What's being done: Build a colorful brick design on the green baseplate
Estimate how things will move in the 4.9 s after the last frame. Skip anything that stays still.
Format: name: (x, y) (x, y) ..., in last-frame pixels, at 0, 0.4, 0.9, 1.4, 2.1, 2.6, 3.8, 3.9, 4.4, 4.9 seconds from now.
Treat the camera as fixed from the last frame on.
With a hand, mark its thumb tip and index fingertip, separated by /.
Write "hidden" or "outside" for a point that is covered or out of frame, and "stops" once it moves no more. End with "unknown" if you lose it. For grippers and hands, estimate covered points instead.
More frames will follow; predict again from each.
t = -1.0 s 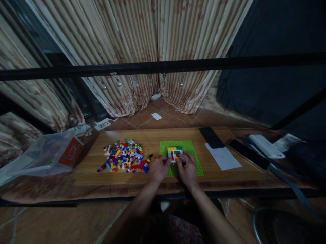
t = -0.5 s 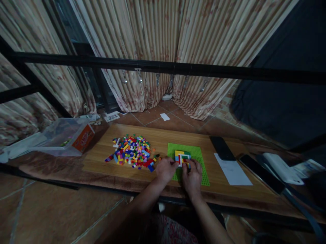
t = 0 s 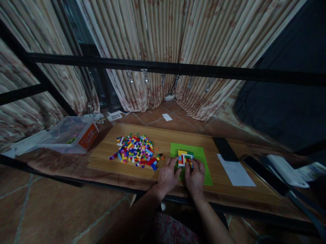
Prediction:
dark blue brick: (154, 167) (154, 167) (154, 167) (154, 167) (154, 167) (154, 166) (177, 154) (176, 155) (179, 154) (179, 154)
left hand: (179, 170)/(179, 159) (180, 174)/(184, 163) (179, 174)/(185, 164) (179, 177)/(182, 166) (155, 170)/(154, 163) (155, 169)/(155, 164) (182, 156)/(179, 151) (182, 155)/(178, 150) (178, 152)/(180, 154) (177, 152)/(178, 154)
right hand: (188, 164)/(189, 160) (185, 164)/(185, 157) (185, 165)/(184, 158) (181, 153)/(180, 148) (180, 150)/(180, 146) (208, 161)/(205, 159) stops

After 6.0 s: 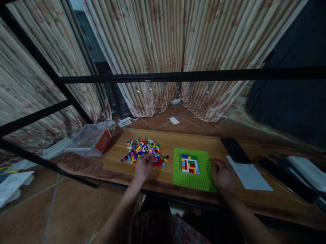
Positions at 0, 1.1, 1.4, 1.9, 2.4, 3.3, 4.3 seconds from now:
light blue brick: hidden (172, 158) (180, 160) (182, 162) stops
left hand: (152, 159)/(155, 156) (171, 161)/(174, 161) (181, 162)/(182, 165) (181, 162)/(182, 167) (182, 161)/(183, 166) (183, 162)/(184, 163) (184, 162)/(184, 163)

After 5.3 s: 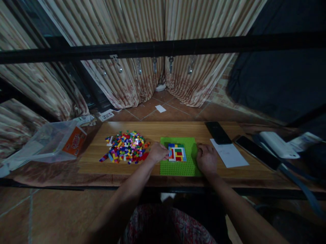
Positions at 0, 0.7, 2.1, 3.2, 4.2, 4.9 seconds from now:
long red brick: hidden hidden hidden (161, 149) (168, 149) (176, 145)
left hand: (170, 153)/(169, 155) (171, 150)/(170, 153) (143, 154)/(145, 153) (163, 153)/(161, 150) (166, 150)/(169, 149) (173, 146)/(176, 145)

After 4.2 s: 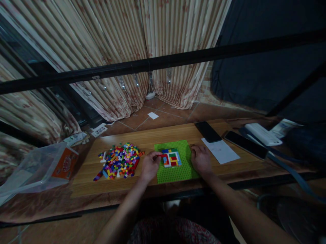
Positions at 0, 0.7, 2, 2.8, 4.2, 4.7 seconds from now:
long red brick: (162, 155) (170, 151) (173, 150) stops
left hand: (160, 157)/(163, 156) (166, 152)/(169, 150) (170, 151)/(173, 150) (164, 151)/(167, 145) (140, 181)/(143, 179) (96, 186)/(95, 178)

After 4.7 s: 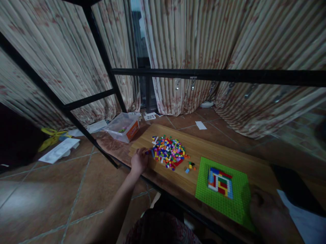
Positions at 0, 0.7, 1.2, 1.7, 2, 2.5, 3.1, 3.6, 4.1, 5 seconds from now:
purple and red brick strip: (148, 152) (161, 158) (180, 173) (176, 172) (176, 172) (175, 169) (176, 165) (181, 162) stops
small red brick: hidden hidden hidden hidden hidden hidden hidden hidden (187, 160) (239, 179)
left hand: (147, 156)/(148, 150) (166, 161)/(167, 157) (182, 175)/(183, 172) (181, 176)/(181, 173) (181, 174)/(180, 174) (180, 171)/(178, 169) (181, 167)/(180, 166) (180, 163)/(182, 159) (184, 163)/(184, 161) (182, 162)/(183, 158)

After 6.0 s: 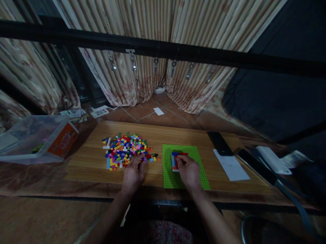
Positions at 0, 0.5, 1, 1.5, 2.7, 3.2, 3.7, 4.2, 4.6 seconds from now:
small purple brick: hidden hidden hidden hidden (140, 159) (142, 161) (175, 165) (178, 158) (179, 158)
right hand: (178, 158)/(176, 157) (178, 157)/(176, 159) (177, 155)/(177, 158) (176, 155)/(177, 159) (139, 163)/(140, 159) (143, 162)/(144, 158) (173, 167)/(174, 163) (180, 160)/(177, 157) (181, 159)/(178, 156)

